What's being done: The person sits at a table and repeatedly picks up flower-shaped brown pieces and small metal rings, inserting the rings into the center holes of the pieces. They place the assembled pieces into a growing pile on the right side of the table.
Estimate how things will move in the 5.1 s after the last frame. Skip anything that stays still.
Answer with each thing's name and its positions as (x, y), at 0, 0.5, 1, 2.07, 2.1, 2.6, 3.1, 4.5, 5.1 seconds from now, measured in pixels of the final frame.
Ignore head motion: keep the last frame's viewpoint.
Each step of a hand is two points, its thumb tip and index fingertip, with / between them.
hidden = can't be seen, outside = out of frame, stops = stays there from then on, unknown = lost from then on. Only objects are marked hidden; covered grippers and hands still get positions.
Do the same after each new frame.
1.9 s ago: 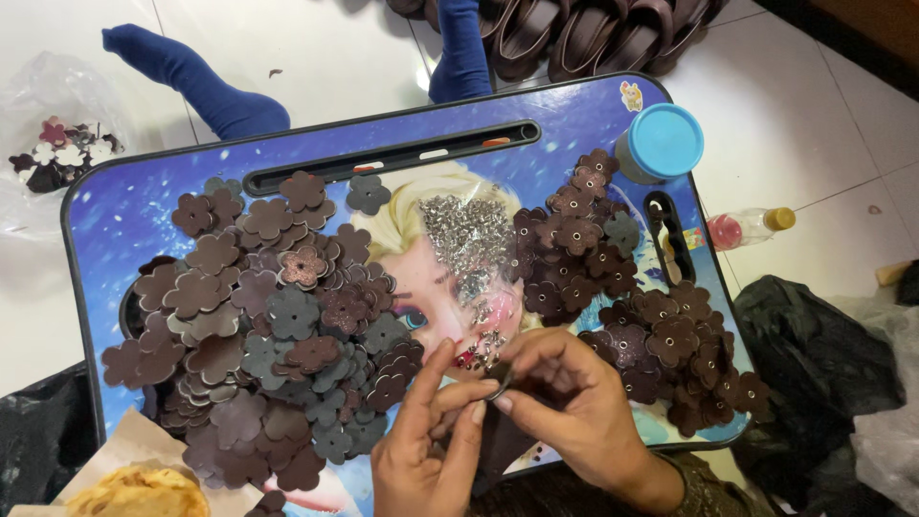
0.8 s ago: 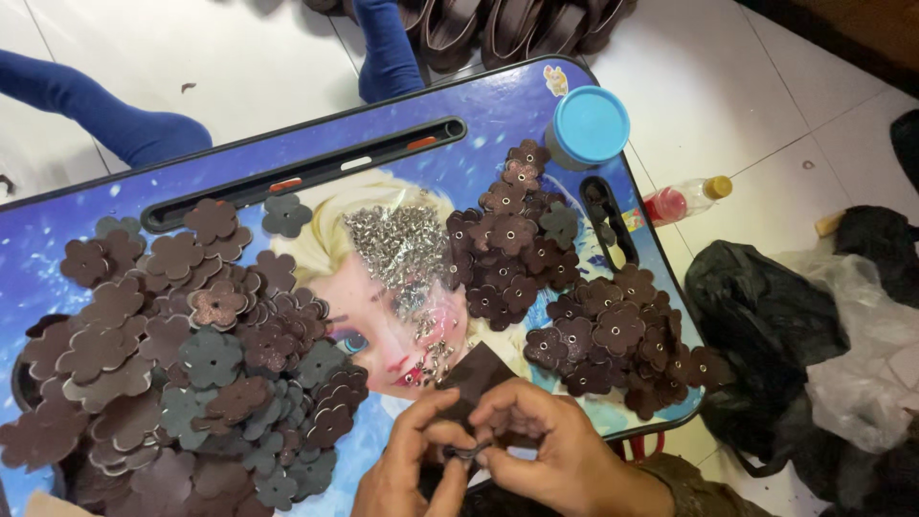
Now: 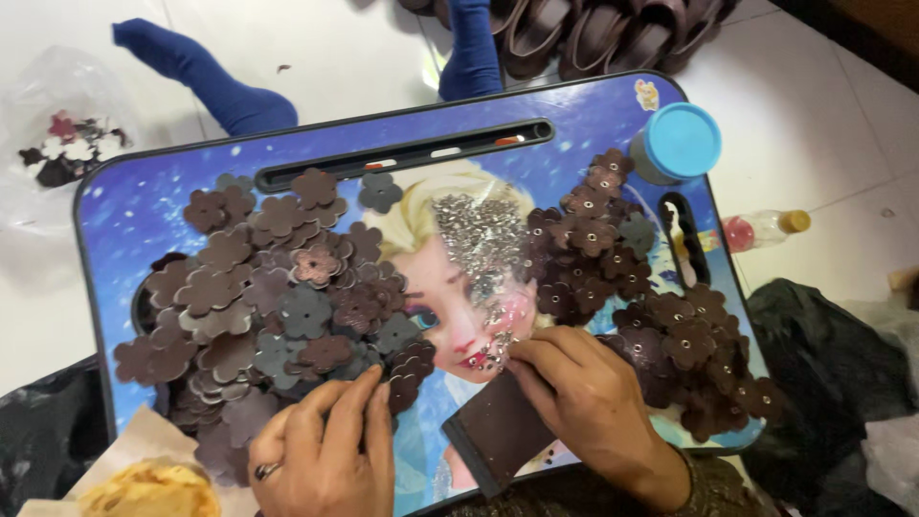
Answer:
brown leather flower piece: (402, 391) (396, 382) (425, 403) (474, 391) (473, 391) (488, 391) (500, 402) (579, 246) (574, 254)
left hand: (381, 387)/(369, 372) (392, 396)/(372, 390) (408, 417)/(392, 384) (440, 395)/(459, 372) (438, 395)/(458, 373) (473, 414)/(474, 377) (483, 422)/(488, 398) (453, 384)/(446, 363) (400, 368)/(384, 354)
right hand: (516, 369)/(516, 349) (512, 362)/(514, 347) (504, 363)/(504, 338) (524, 399)/(511, 383) (525, 398)/(514, 380) (506, 416)/(503, 403) (510, 416)/(518, 394) (590, 265)/(600, 241) (521, 325)/(520, 311)

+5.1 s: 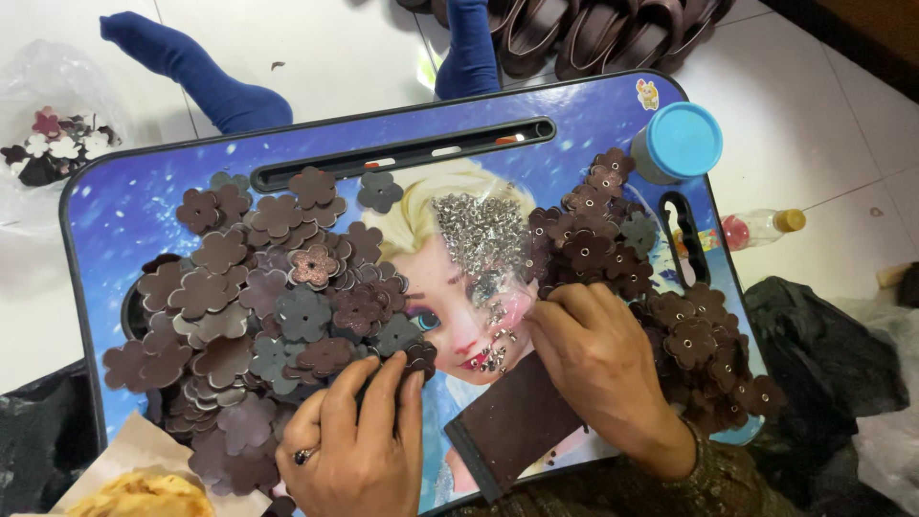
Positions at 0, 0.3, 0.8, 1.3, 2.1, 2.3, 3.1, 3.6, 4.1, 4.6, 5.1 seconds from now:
brown leather flower piece: (416, 356) (418, 361) (443, 399) (479, 401) (487, 407) (485, 406) (541, 367) (635, 226) hidden hidden hidden
left hand: (410, 372)/(394, 359) (412, 376)/(397, 358) (432, 415)/(421, 402) (463, 422)/(445, 383) (477, 426)/(463, 383) (470, 419)/(453, 369) (488, 420)/(461, 366) (385, 394)/(371, 372) (416, 369)/(399, 348) (403, 378)/(390, 372) (421, 397)/(410, 361)
right hand: (533, 327)/(532, 312) (532, 356)/(534, 339) (494, 444)/(490, 426) (501, 423)/(498, 404) (502, 415)/(499, 390) (505, 420)/(494, 380) (559, 384)/(554, 362) (659, 228)/(657, 207) (511, 374)/(511, 357) (500, 383)/(506, 371) (490, 411)/(491, 397)

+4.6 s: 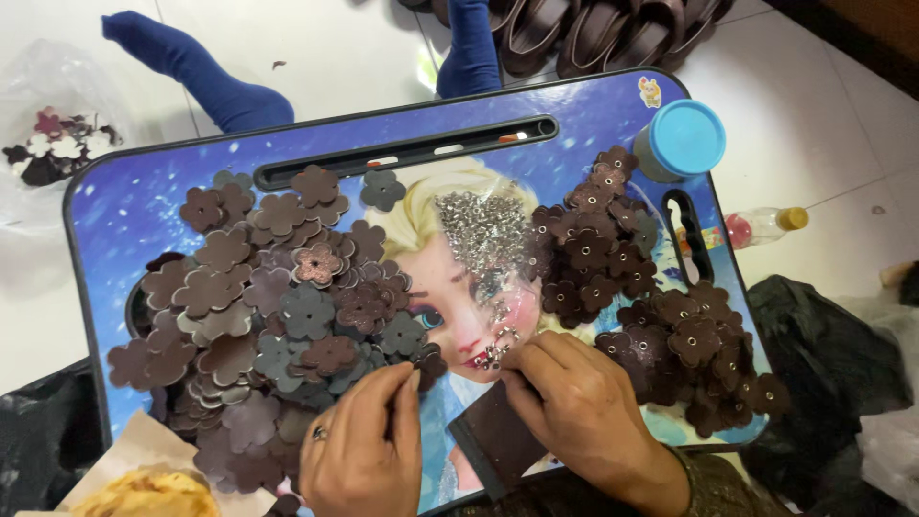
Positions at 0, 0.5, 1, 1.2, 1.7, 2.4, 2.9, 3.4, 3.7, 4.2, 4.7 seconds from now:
brown leather flower piece: (427, 368) (432, 371) (435, 375) (454, 392) (475, 399) (465, 410) (478, 401) (483, 405) (486, 404) (487, 411) (492, 427)
left hand: (409, 374)/(397, 368) (426, 394)/(416, 357) (445, 392)/(434, 377) (450, 406)/(436, 398) (454, 417)/(447, 407) (444, 411)/(431, 391) (472, 426)/(445, 380) (481, 431)/(455, 385) (479, 430)/(460, 388) (477, 424)/(455, 377) (484, 439)/(468, 382)
right hand: (506, 379)/(512, 367) (496, 408)/(498, 393) (501, 416)/(497, 402) (506, 427)/(501, 414) (508, 433)/(506, 423) (533, 437)/(530, 426) (507, 422)/(503, 409) (507, 419)/(500, 404) (507, 421)/(506, 405) (510, 412)/(497, 378) (512, 440)/(499, 396)

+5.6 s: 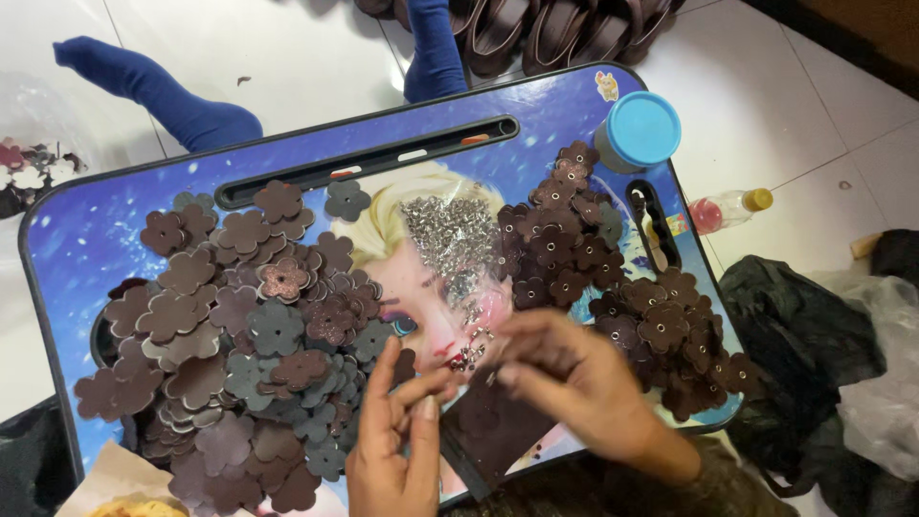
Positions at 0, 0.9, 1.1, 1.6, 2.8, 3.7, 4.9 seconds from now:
brown leather flower piece: (488, 372) (621, 238) (619, 240) (646, 292) hidden hidden hidden
brown leather flower piece: hidden (481, 415) (482, 420) (461, 412) (477, 395) (448, 405) (453, 403)
left hand: (426, 404)/(389, 346) (469, 425)/(464, 402) (467, 428)/(464, 415) (452, 420)/(442, 398) (470, 408)/(458, 378) (457, 391)/(453, 365) (464, 391)/(458, 368)
right hand: (508, 374)/(501, 330) (609, 243)/(613, 208) (604, 246)/(609, 211) (661, 308)/(664, 264) (577, 381)/(580, 344) (726, 344)/(719, 320) (717, 305)/(723, 276)

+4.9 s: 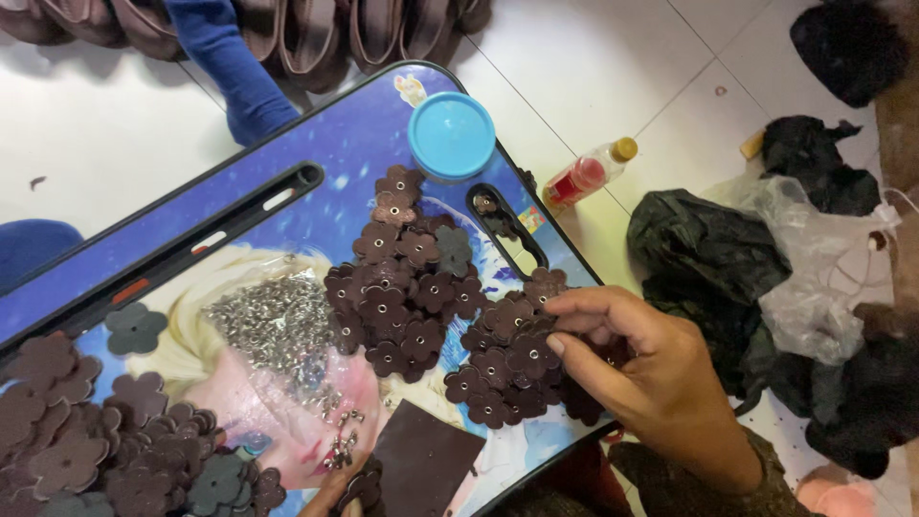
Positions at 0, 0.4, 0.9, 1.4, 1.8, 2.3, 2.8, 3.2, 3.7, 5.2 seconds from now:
brown leather flower piece: (362, 485) (369, 482) (354, 504) outside outside outside outside outside outside (420, 469)
left hand: (372, 466)/(360, 441) (368, 479)/(353, 450) outside/(318, 506) outside outside outside outside outside outside outside
right hand: (552, 342)/(551, 304) (450, 271)/(449, 217) (356, 459)/(343, 441) outside/(303, 497) outside outside outside/(304, 515) outside outside (412, 497)/(396, 431)

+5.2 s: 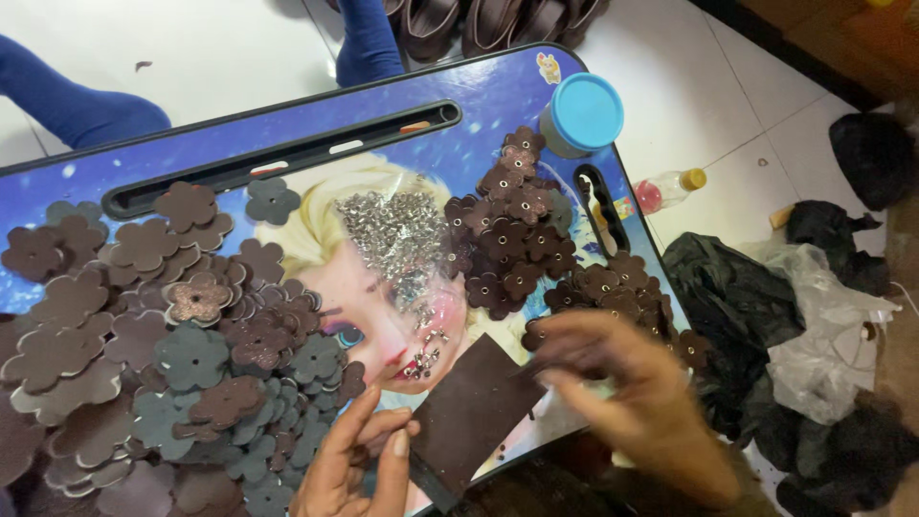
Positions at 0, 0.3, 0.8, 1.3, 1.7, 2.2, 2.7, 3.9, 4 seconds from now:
brown leather flower piece: (560, 356) (644, 312) hidden hidden hidden hidden hidden hidden hidden
brown leather flower piece: hidden hidden (256, 337) (256, 337) (267, 325) (402, 396) (439, 400) (447, 406) (444, 406)
left hand: (401, 432)/(369, 387) (406, 431)/(383, 392) (449, 464)/(442, 445) (210, 415)/(176, 395) (265, 373)/(225, 340) (405, 423)/(382, 381) (411, 422)/(399, 374) (425, 442)/(402, 380) (414, 446)/(383, 372)
right hand: (546, 379)/(544, 322) (664, 335)/(660, 287) (467, 378)/(462, 358) (439, 367)/(433, 344) (450, 367)/(449, 351) (482, 370)/(470, 353) (482, 410)/(472, 395) (451, 413)/(447, 388) (448, 413)/(444, 385)

